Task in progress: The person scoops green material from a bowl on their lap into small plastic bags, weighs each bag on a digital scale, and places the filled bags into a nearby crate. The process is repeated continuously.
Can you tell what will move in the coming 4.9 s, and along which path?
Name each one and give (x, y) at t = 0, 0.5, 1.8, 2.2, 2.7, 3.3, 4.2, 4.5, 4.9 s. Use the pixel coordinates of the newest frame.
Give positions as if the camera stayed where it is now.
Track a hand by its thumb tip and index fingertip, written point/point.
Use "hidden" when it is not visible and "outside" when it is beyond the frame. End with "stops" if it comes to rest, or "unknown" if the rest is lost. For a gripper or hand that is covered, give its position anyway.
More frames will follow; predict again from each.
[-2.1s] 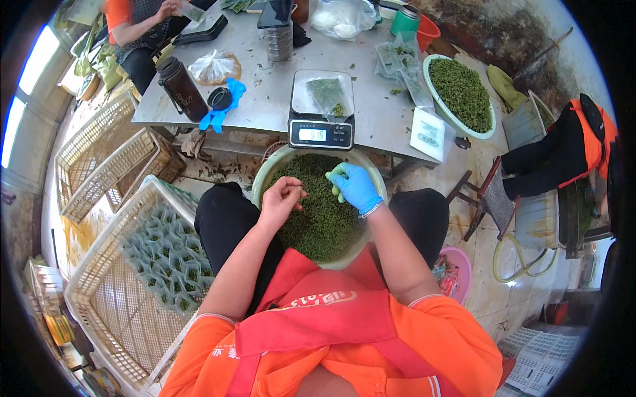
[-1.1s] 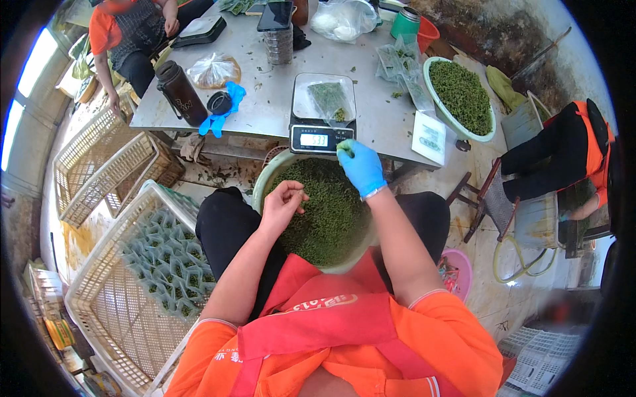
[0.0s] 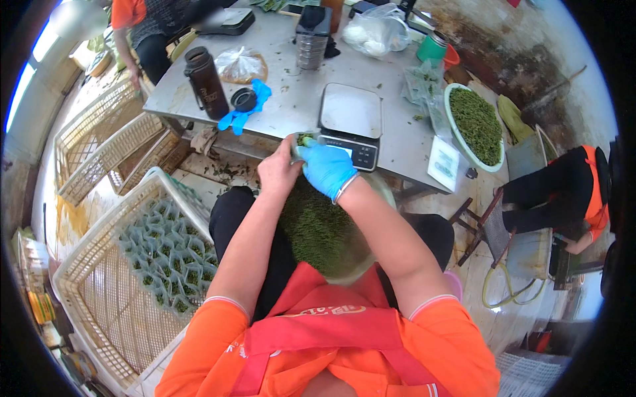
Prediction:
small clear bag of green peppercorns: (305, 144) (289, 145) (121, 298) (171, 301) (169, 306) hidden hidden hidden hidden
small clear bag of green peppercorns: (437, 115) (437, 115) (437, 115) (437, 115) (437, 115) (437, 115) (437, 115) (437, 115) (352, 113)
left hand: (300, 161)/(290, 136) (295, 155)/(280, 139) (126, 300)/(123, 298) (186, 315)/(174, 311) (163, 317)/(153, 303) (170, 253)/(165, 242) (330, 216)/(330, 212) (324, 214)/(323, 212) (323, 209)/(324, 205)
right hand: (306, 160)/(297, 151) (357, 154)/(347, 140) (358, 189)/(354, 177) (325, 241)/(320, 229) (321, 263)/(321, 257) (359, 183)/(360, 166) (337, 208)/(338, 204) (340, 208)/(339, 204) (363, 151)/(365, 134)

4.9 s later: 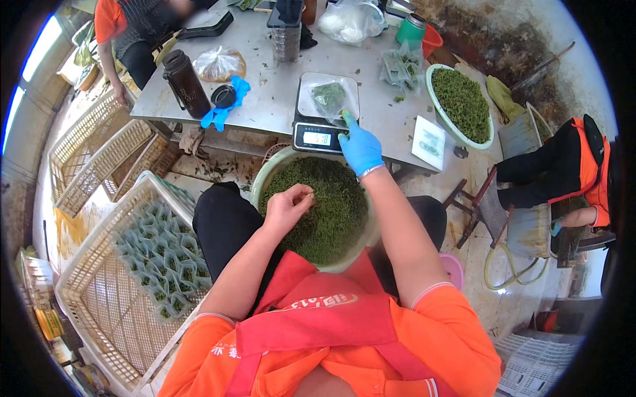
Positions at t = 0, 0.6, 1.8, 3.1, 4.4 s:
small clear bag of green peppercorns: (331, 100) (330, 100) (330, 100) (280, 138) (269, 137)
left hand: (309, 196)/(310, 193) (306, 181)/(311, 183) (310, 216)/(309, 208) (281, 156)/(268, 129) (268, 153)/(256, 136)
right hand: (344, 136)/(345, 119) (470, 214)/(480, 201) (347, 147)/(344, 134) (286, 149)/(284, 146) (404, 73)/(401, 61)

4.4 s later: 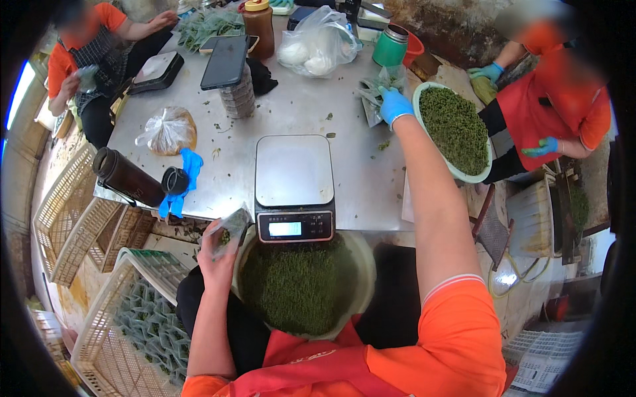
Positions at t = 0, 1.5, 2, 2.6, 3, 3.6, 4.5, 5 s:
small clear bag of green peppercorns: (230, 232) (236, 233) (128, 322) (160, 364) hidden hidden hidden hidden
small clear bag of green peppercorns: hidden (376, 97) (308, 181) (308, 181) (308, 181) (308, 181) (297, 180) (293, 184)
bunch of filled clear plastic bags: (381, 96) (373, 191) stops
left hand: (235, 240)/(219, 221) (243, 239)/(224, 223) (130, 319)/(126, 304) (166, 360)/(156, 356) (151, 341)/(137, 334) (280, 291)/(279, 278) (254, 264)/(254, 256) (267, 270)/(265, 262)
right hand: (386, 102)/(382, 87) (383, 112)/(390, 90) (345, 249)/(341, 232) (302, 299)/(295, 289) (305, 308)/(303, 302) (317, 292)/(313, 287) (305, 181)/(301, 173) (304, 270)/(297, 264)

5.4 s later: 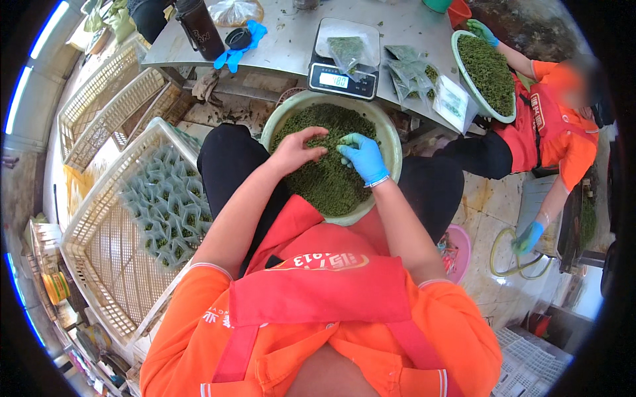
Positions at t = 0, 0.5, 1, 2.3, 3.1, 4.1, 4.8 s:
left hand: (321, 148)/(323, 135) (318, 150)/(313, 146) (304, 132)/(298, 129) (322, 151)/(323, 155) (314, 141)/(314, 142) (327, 156)/(332, 143) (326, 160)/(328, 155)
right hand: (338, 147)/(339, 145) (331, 157)/(333, 157) (333, 165)/(332, 167) (329, 154)/(327, 149) (334, 152)/(336, 142) (341, 148)/(339, 140) (339, 151)/(336, 147)

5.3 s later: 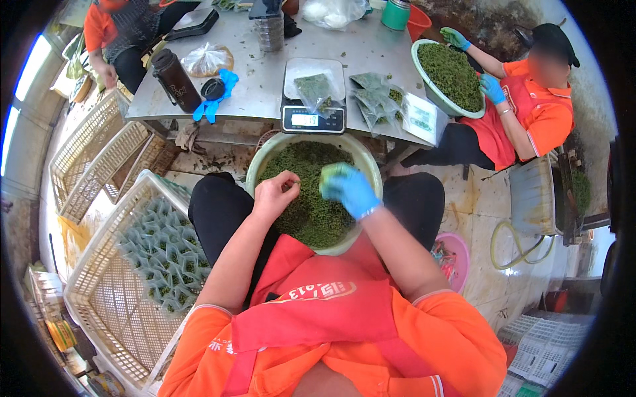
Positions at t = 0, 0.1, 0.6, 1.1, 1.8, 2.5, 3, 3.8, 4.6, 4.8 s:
left hand: (296, 186)/(294, 182) (297, 186)/(295, 182) (294, 173)/(292, 171) (304, 191)/(303, 188) (285, 173)/(283, 169) (295, 179)/(296, 174) (297, 189)/(295, 185) (282, 175)/(281, 173) (291, 178)/(288, 170) (282, 166)/(281, 158)
right hand: (328, 175)/(325, 169) (335, 136)/(332, 127) (311, 188)/(307, 185) (313, 188)/(310, 187) (328, 187)/(326, 182) (313, 184)/(310, 180) (312, 196)/(313, 197) (316, 209)/(317, 209) (351, 131)/(338, 128) (337, 167)/(328, 161)

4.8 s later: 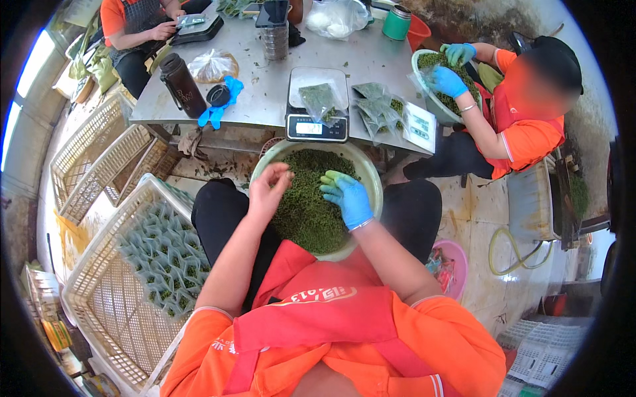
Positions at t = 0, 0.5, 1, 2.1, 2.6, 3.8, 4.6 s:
small clear bag of green peppercorns: (317, 101) (320, 101) (275, 126) (267, 132) (224, 139) hidden hidden
small clear bag of green peppercorns: (369, 91) (369, 91) (369, 91) (372, 91) (318, 93) (306, 97) (317, 95)
left hand: (287, 173)/(286, 165) (265, 145)/(261, 138) (279, 146)/(265, 133) (278, 138)/(255, 127) (213, 151)/(210, 144) (178, 219)/(174, 211) (306, 203)/(302, 191)
right hand: (340, 175)/(331, 169) (326, 134)/(327, 119) (287, 142)/(284, 136) (387, 90)/(379, 82) (338, 95)/(335, 81) (314, 236)/(311, 229) (327, 123)/(322, 106)

